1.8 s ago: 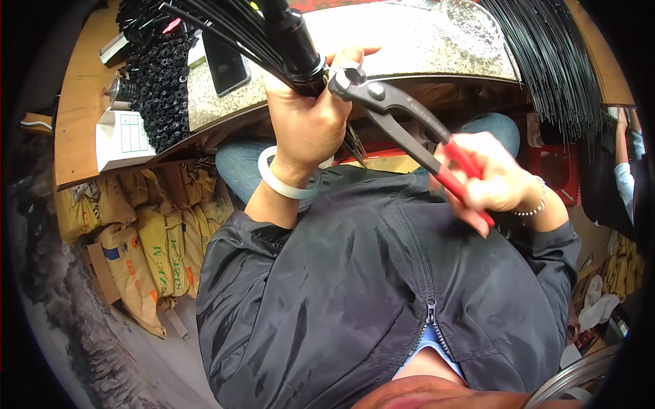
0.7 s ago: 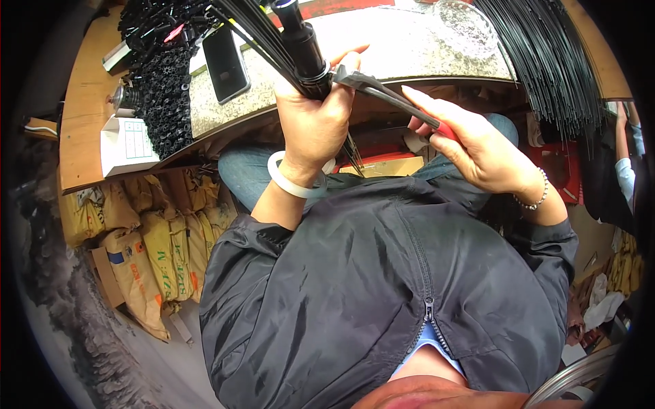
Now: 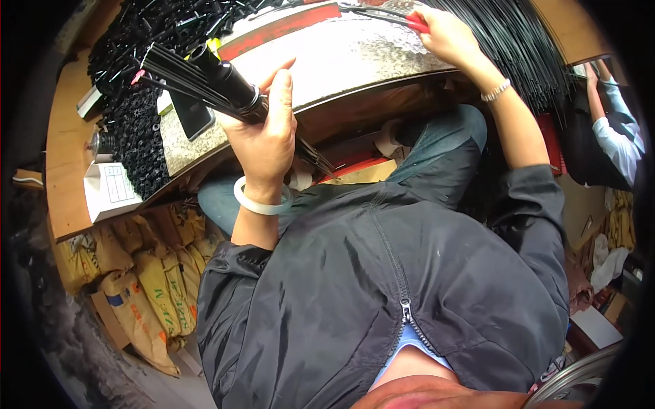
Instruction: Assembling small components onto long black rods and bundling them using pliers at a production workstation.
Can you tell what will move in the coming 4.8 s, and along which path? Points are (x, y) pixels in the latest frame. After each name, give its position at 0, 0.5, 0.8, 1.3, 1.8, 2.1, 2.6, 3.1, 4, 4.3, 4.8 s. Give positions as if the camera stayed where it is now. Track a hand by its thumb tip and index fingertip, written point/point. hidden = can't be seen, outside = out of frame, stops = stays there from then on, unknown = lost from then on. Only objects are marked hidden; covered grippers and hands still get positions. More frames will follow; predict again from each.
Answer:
red-handled pliers: (387, 15) (377, 13) outside (445, 43) (377, 204) (366, 200) (351, 44) (356, 97) (350, 83) (349, 58) (362, 68)
bundle of black umbrella ribs with runner: (249, 107) (260, 104) (268, 100) (296, 101) (288, 107) (284, 107) (248, 107) (261, 98) (263, 91) (206, 123) (281, 161)
left hand: (290, 76)/(290, 62) (299, 73)/(300, 59) (309, 73)/(311, 60) (343, 83)/(342, 82) (330, 85)/(334, 70) (323, 92)/(328, 74) (286, 66)/(293, 51) (294, 76)/(306, 69) (287, 64)/(296, 50) (185, 88)/(200, 53) (172, 171)/(217, 172)
right hand: (410, 29)/(407, 15) (404, 17)/(406, 8) (413, 10)/(418, 4) (356, 82)/(347, 77) (314, 119)/(319, 99) (305, 111)/(309, 96) (336, 88)/(319, 56) (393, 133)/(402, 132) (385, 108)/(384, 90) (375, 77)/(370, 50) (378, 221)/(362, 138)

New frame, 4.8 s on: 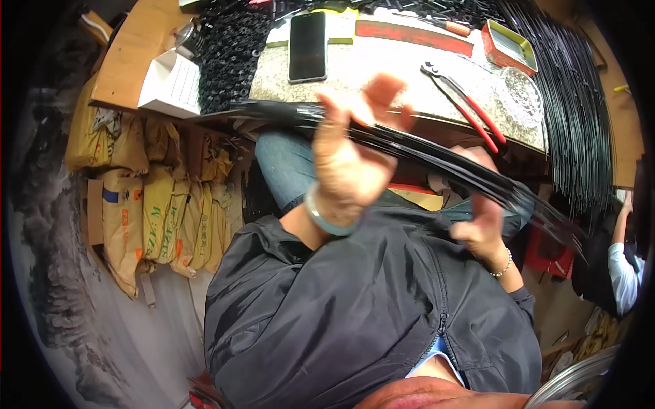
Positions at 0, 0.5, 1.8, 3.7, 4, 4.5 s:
bundle of black umbrella ribs with runner: (409, 148) (438, 185) (442, 130) (476, 140) (477, 136) (483, 135)
small round black plastic cap: hidden hidden (489, 32) (509, 77) (504, 80) (508, 89)
left hand: (307, 94)/(355, 123) (273, 55)/(261, 49) (474, 22)/(493, 18) (493, 84)/(510, 62) (481, 86)/(502, 65) (484, 93)/(502, 72)
right hand: (450, 238)/(461, 166) (443, 169)/(438, 169) (438, 134)/(425, 133) (473, 122)/(455, 106) (485, 126)/(453, 102) (496, 122)/(450, 109)

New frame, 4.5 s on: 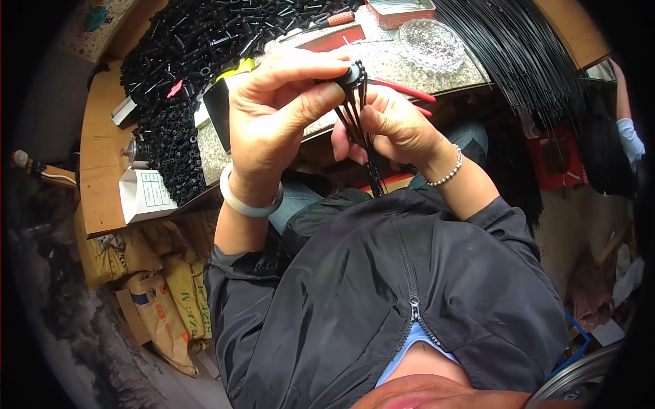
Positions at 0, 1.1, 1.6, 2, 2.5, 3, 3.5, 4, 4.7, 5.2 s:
red-handled pliers: (399, 89) (399, 89) (399, 89) (399, 89) (399, 89) (374, 85) (363, 84) (373, 90) (377, 122) (385, 147)
bundle of black umbrella ribs with runner: (360, 131) (357, 132) (355, 133) (340, 112) (345, 115) (312, 136) (290, 141) (293, 132) (305, 141) (312, 142)
small round black plastic cap: (351, 75) (324, 66) (323, 72) (307, 51) (309, 68) (306, 115) (266, 109) (270, 94) (289, 110) (298, 115)
left hand: (328, 99)/(335, 62) (344, 87)/(337, 39) (342, 84)/(343, 45) (335, 63)/outside (340, 63)/(321, 18) (324, 92)/(336, 81) (289, 84)/(307, 75) (288, 76)/(303, 65) (311, 86)/(329, 75) (322, 90)/(337, 77)
right hand: (370, 108)/(332, 120) (352, 118)/(357, 113) (369, 115)/(342, 150) (331, 120)/(334, 125) (333, 123)/(335, 110) (330, 130)/(333, 80) (389, 97)/(396, 88) (420, 112)/(413, 91) (420, 163)/(400, 118) (425, 179)/(400, 157)

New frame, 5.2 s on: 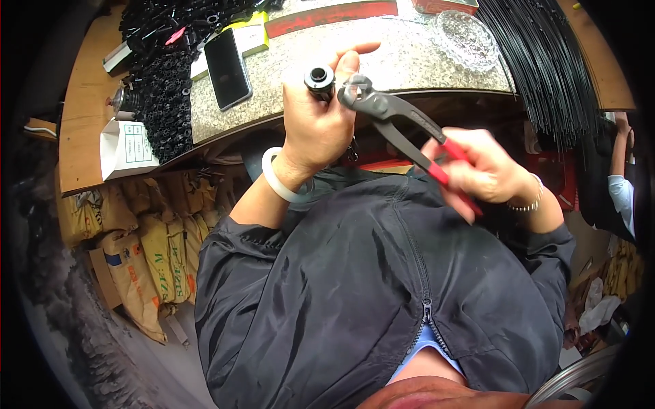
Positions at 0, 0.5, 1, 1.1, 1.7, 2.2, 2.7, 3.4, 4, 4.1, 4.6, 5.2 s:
red-handled pliers: (409, 133) (400, 104) (427, 43) (442, 20) (442, 16) (426, 129) (428, 154) (413, 191) (464, 49) (422, 24) (421, 93) (416, 84)
bundle of black umbrella ribs with runner: (330, 110) (332, 108) (315, 102) (318, 102) (331, 103) (350, 110) (354, 111) (362, 111) (358, 108) (354, 102) (340, 98) (334, 88)
small round black plastic cap: (319, 77) (320, 72) (292, 69) (300, 69) (317, 71) (352, 83) (354, 88) (356, 84) (348, 75) (336, 65) (313, 59) (304, 38)
left hand: (356, 54)/(373, 44) (356, 52)/(370, 43) (335, 45)/(354, 35) (341, 45)/(360, 34) (356, 49)/(372, 40) (397, 67)/(407, 72) (396, 70)/(411, 71) (400, 64)/(417, 53) (401, 67)/(395, 43) (374, 48)/(383, 32) (352, 31)/(368, 27) (347, 21)/(373, 20)
right hand: (443, 176)/(422, 147) (434, 138)/(407, 111) (438, 66)/(451, 69) (458, 38)/(461, 32) (468, 33)/(470, 28) (414, 70)/(419, 53) (411, 89)/(419, 73) (377, 102)/(391, 85) (372, 84)/(382, 53) (380, 65)/(380, 36) (447, 125)/(429, 109) (440, 109)/(433, 122)

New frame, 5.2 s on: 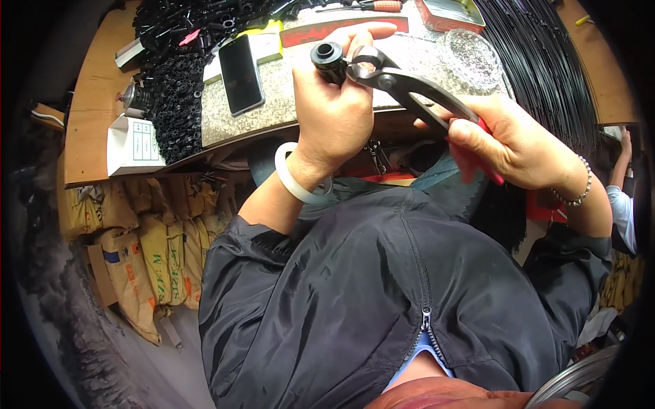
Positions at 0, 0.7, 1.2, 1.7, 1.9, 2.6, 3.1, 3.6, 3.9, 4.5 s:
red-handled pliers: (425, 102) (416, 80) (404, 64) (403, 66) (408, 63) (443, 78) stops
bundle of black umbrella ribs with runner: (346, 102) (362, 103) (313, 108) (269, 226) (269, 226) hidden hidden hidden hidden hidden
small round black plastic cap: (326, 53) (347, 22) (310, 58) hidden hidden hidden hidden hidden hidden hidden
bunch of loose black umbrella ribs: hidden hidden hidden hidden hidden hidden (525, 13) (553, 15) hidden outside
left hand: (368, 41)/(390, 41) (385, 69)/(386, 54) (314, 109)/(291, 81) (289, 266)/(270, 256) (278, 243)/(256, 234) (299, 175)/(298, 183) (299, 176)/(297, 184) (299, 175)/(297, 182) (329, 162)/(327, 165) outside
right hand: (449, 128)/(441, 139) (439, 97)/(433, 72) (429, 86)/(428, 69) (435, 82)/(432, 66) (442, 81)/(437, 66) (522, 47)/(529, 49) (545, 37)/(544, 38) (587, 53)/(590, 57) unknown

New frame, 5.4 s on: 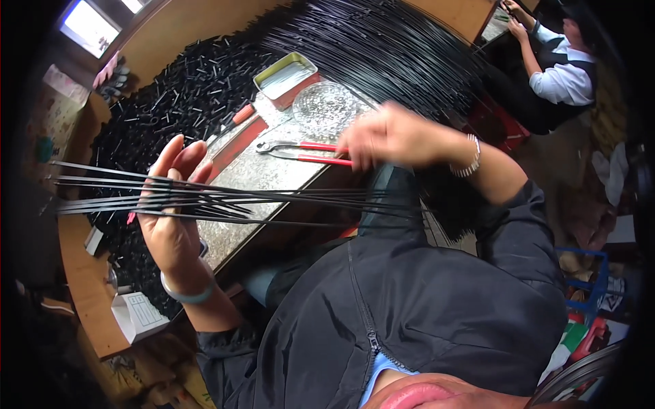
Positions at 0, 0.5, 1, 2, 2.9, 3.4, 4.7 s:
bunch of loose black umbrella ribs: (210, 199) (206, 193) (195, 197) (213, 171) (207, 178) (214, 173) (265, 182)
single black umbrella rib: hidden hidden hidden hidden (368, 12) (353, 22) hidden
left hand: (164, 174)/(173, 140) (178, 171)/(187, 139) (196, 169)/(200, 139) (222, 159)/(226, 131) (206, 159)/(210, 127) (222, 157)/(210, 117) (233, 185)/(219, 141)
right hand: (357, 137)/(348, 140) (418, 44)/(421, 41) (406, 44)/(411, 42) (310, 194)/(299, 199) (396, 26)/(397, 32) (368, 35)/(359, 43) (312, 206)/(311, 205)

